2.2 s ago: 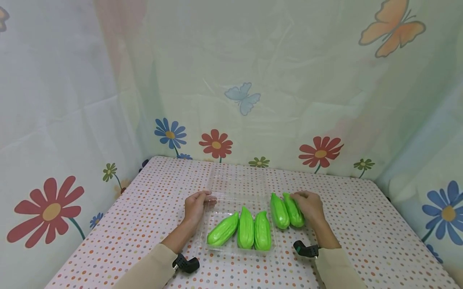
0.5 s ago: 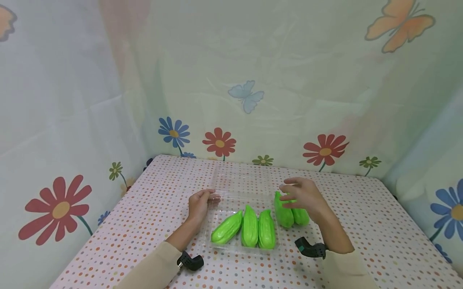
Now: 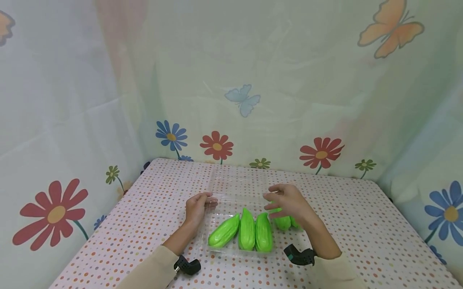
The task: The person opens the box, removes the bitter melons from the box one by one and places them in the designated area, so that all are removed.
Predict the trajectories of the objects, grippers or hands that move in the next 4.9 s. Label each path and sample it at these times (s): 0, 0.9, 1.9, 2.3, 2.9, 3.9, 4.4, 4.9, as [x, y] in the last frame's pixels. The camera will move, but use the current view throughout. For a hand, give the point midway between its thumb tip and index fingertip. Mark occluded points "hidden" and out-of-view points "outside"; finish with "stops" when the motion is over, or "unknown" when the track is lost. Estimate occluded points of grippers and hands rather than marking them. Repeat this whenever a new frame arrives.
green bitter melon: [224, 231] [224, 231] [222, 231] [218, 230] [216, 229] [214, 230] [214, 231] [218, 227]
right hand: [276, 192] [246, 204] [234, 210] [229, 219] [225, 222] [222, 214] [223, 213] [223, 210]

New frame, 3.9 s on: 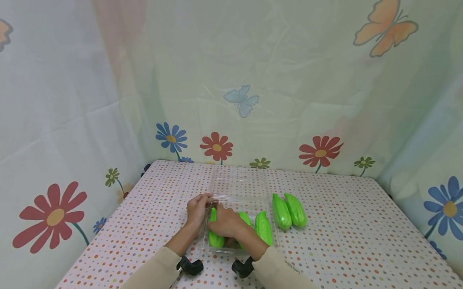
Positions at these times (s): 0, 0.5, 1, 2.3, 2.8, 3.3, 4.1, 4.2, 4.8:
green bitter melon: [216, 230] [216, 231] [219, 227] [219, 217] [227, 208] [239, 195] [260, 183] [263, 182] [277, 180]
right hand: [224, 214] [224, 213] [225, 210] [225, 206] [233, 197] [244, 184] [266, 173] [269, 172] [281, 171]

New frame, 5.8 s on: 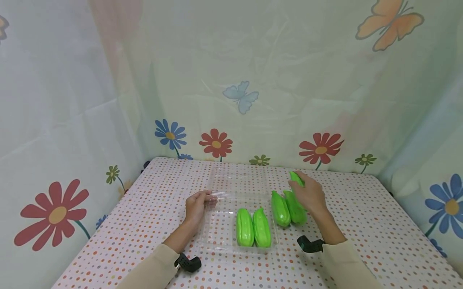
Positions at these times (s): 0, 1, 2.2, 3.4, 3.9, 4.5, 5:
green bitter melon: [301, 184] [309, 202] [308, 210] stops
right hand: [304, 175] [315, 186] [315, 193] [311, 186] [302, 183] [289, 182] [275, 185]

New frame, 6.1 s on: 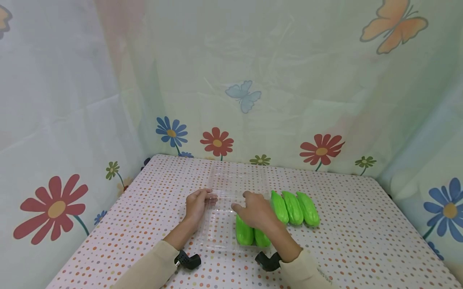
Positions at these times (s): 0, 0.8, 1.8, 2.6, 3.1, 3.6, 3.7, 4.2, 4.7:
green bitter melon: [244, 228] [236, 227] [228, 225] [227, 220] [228, 215] [234, 213] [236, 212] [250, 206] [269, 198]
right hand: [248, 201] [238, 222] [232, 218] [231, 212] [232, 206] [240, 205] [242, 203] [255, 198] [275, 190]

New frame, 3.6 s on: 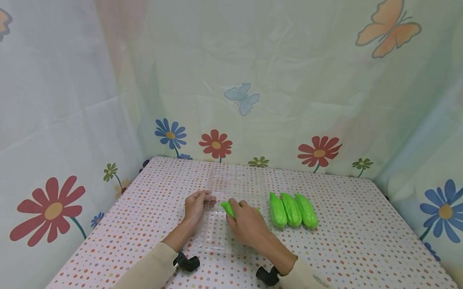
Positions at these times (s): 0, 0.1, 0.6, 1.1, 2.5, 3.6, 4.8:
green bitter melon: [233, 214] [235, 213] [249, 208] [267, 200] [313, 193] [321, 202] [320, 209]
right hand: [239, 207] [241, 205] [254, 199] [274, 191] [320, 183] [327, 194] [330, 195]

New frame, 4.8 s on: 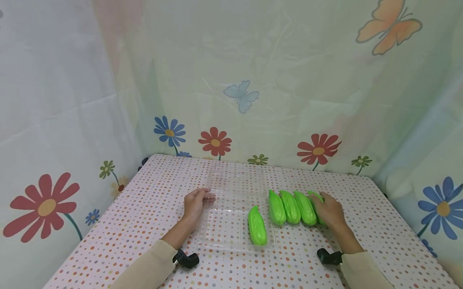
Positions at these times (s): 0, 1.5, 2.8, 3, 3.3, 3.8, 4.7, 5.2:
green bitter melon: [257, 226] [257, 226] [257, 226] [257, 226] [257, 226] [247, 226] [244, 225] [244, 224]
right hand: [329, 193] [308, 180] [273, 200] [269, 204] [266, 208] [253, 215] [246, 221] [247, 220]

